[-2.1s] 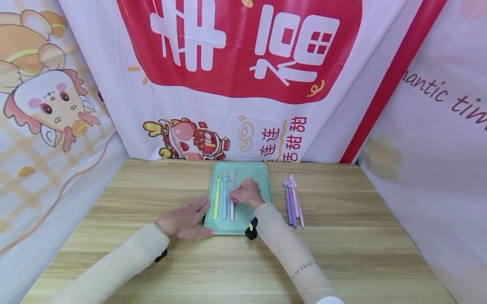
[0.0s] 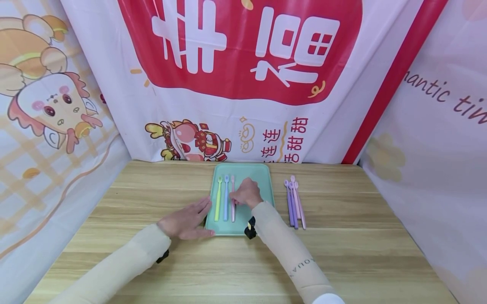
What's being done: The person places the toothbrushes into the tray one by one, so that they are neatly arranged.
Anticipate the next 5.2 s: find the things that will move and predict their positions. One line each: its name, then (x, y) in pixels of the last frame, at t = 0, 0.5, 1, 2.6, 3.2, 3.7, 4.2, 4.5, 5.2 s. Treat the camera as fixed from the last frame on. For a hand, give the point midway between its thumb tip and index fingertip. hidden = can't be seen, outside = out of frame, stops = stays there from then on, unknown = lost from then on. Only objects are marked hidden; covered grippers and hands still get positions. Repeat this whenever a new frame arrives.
right hand: (230, 198) (233, 196) (245, 194) (301, 202) stops

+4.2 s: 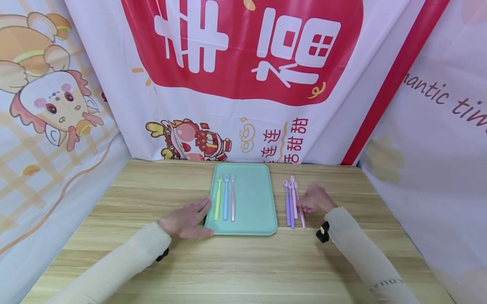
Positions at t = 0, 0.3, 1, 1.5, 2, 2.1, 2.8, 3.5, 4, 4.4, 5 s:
pink toothbrush: (300, 204) (300, 204) (303, 203) (301, 202) (295, 199) (291, 198) (273, 198) (252, 196) (243, 196) (240, 196) (239, 198)
right hand: (296, 206) (296, 205) (299, 205) (298, 202) (291, 199) (289, 199) (272, 198) (250, 196) (241, 197) (238, 198) (236, 199)

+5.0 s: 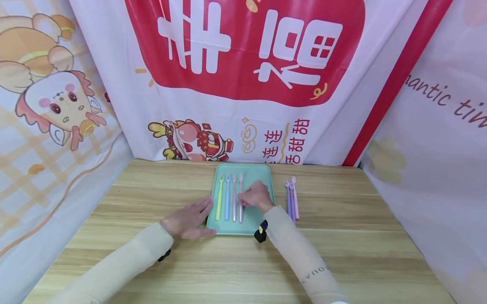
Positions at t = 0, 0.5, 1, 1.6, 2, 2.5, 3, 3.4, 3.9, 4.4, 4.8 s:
right hand: (238, 199) (238, 199) (238, 199) (238, 200) (238, 200) (241, 197) (256, 195) (274, 195) (292, 194) stops

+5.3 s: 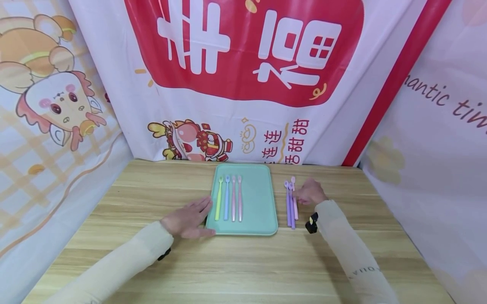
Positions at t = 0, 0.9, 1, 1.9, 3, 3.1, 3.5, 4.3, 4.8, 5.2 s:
light pink toothbrush: (294, 198) (295, 200) (295, 200) (297, 198) (287, 194) (285, 194) (276, 194) (261, 196) (253, 197) (247, 197)
right hand: (292, 197) (292, 197) (292, 197) (295, 197) (283, 192) (282, 191) (273, 193) (258, 195) (251, 195) (244, 196)

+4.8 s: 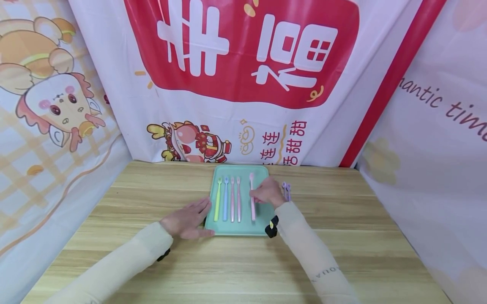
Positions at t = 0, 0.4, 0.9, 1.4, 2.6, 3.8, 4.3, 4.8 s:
right hand: (249, 195) (242, 197) (242, 198) (241, 199) (243, 197) (282, 188) (291, 194) (290, 200)

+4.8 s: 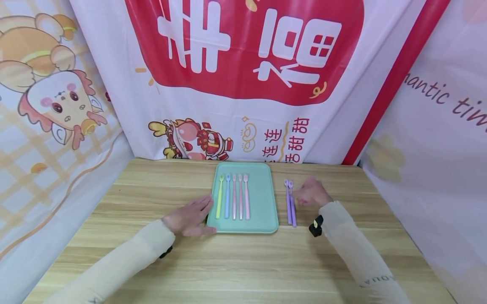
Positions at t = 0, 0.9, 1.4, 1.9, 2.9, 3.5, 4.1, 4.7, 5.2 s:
purple toothbrush: (292, 203) (292, 204) (293, 203) (293, 204) (297, 203) (292, 199) (276, 195) (265, 194) (258, 194)
right hand: (292, 198) (289, 200) (289, 200) (288, 200) (293, 198) (287, 194) (273, 192) (263, 190) (255, 189)

